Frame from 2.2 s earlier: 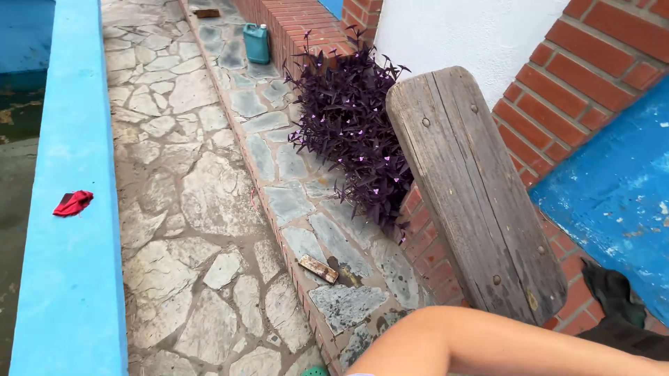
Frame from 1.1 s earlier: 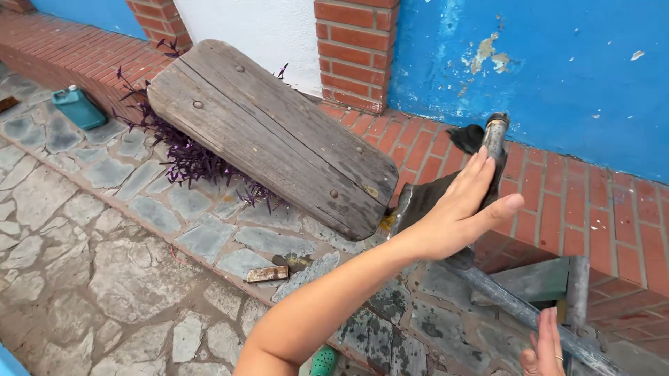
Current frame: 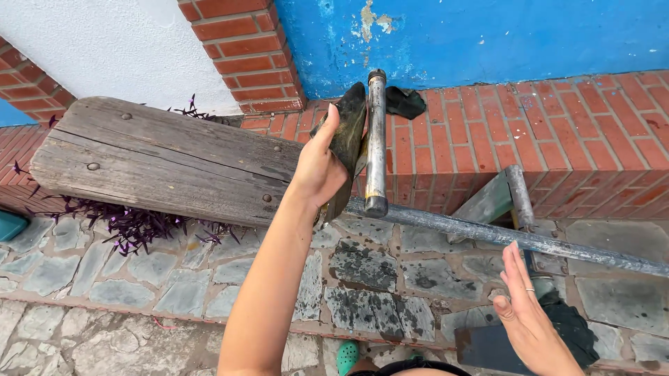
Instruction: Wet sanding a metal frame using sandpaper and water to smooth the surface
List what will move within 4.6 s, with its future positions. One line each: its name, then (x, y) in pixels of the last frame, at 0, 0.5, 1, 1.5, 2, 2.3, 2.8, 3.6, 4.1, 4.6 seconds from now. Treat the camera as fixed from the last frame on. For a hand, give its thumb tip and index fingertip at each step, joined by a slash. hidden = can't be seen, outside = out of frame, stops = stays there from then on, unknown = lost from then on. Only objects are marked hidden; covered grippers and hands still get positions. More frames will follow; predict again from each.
dark sandpaper sheet: (345, 141) (427, 45) (535, 169) (381, 156) (380, 151) (385, 147) (389, 115) (392, 118) (375, 185) (374, 152)
left hand: (333, 110)/(363, 106) (383, 16)/outside (405, 257)/(473, 237) (339, 249)/(353, 260) (301, 230)/(307, 230) (306, 230)/(307, 255) (302, 228)/(308, 249) (293, 229)/(301, 223) (296, 233)/(302, 226) (288, 229)/(297, 226)
right hand: (498, 296)/(508, 248) (568, 208)/(476, 180) (548, 171)/(575, 124) (391, 228)/(375, 140) (382, 241)/(370, 139) (380, 233)/(379, 132) (376, 184)/(394, 99) (367, 180)/(392, 102) (354, 265)/(366, 167) (360, 227)/(369, 134)

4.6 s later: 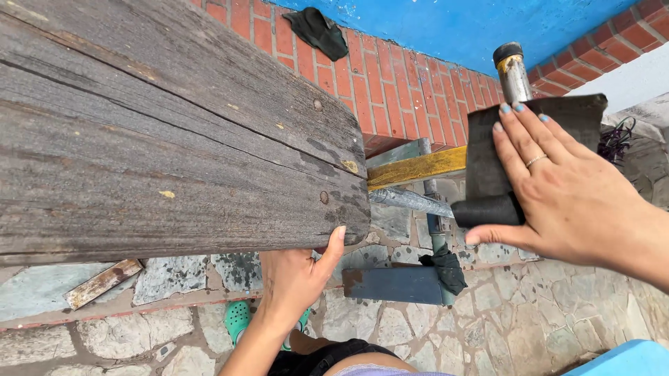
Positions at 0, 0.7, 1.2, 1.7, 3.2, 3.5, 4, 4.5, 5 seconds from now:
dark sandpaper sheet: (517, 157) (522, 160) (506, 96) (503, 122) (544, 220) (535, 154) (538, 216) (502, 215) (434, 235)
left hand: (341, 234)/(332, 223) (342, 232)/(331, 228) (336, 230)/(327, 217) (314, 232)/(313, 249) (329, 249)/(316, 238) (328, 252)/(313, 232) (319, 241)/(309, 254) (430, 254)/(424, 227) (457, 260)/(396, 187)
right hand: (473, 242)/(497, 125) (484, 247)/(505, 135) (469, 158)/(499, 76) (457, 180)/(486, 102) (480, 304)/(524, 184) (479, 241)/(531, 121) (512, 294)/(502, 224) (573, 198)/(521, 188) (460, 257)/(462, 209)

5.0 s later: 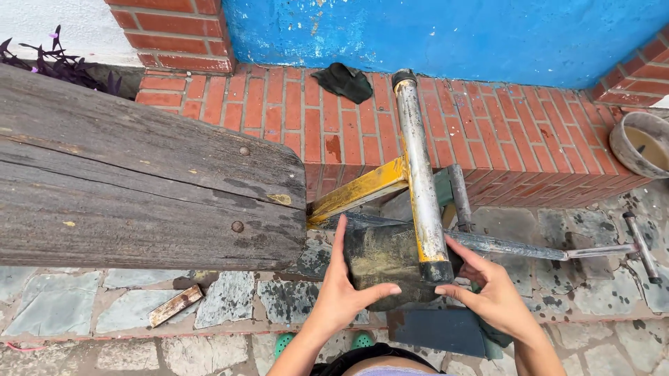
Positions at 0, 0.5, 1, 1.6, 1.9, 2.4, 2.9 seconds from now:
dark sandpaper sheet: (395, 263) (437, 297) (462, 239) (440, 228) (454, 234) (445, 240) (459, 207)
left hand: (397, 288)/(342, 215) (382, 296)/(373, 285) (370, 312)/(362, 222) (484, 232)/(432, 182) (503, 182)/(436, 148) (476, 164)/(423, 196) (487, 129)/(431, 192)
right hand: (440, 290)/(444, 237) (493, 303)/(510, 309) (509, 201)/(575, 229) (436, 94)/(436, 98) (329, 77)/(340, 18) (312, 80)/(328, 13) (292, 85)/(322, 29)

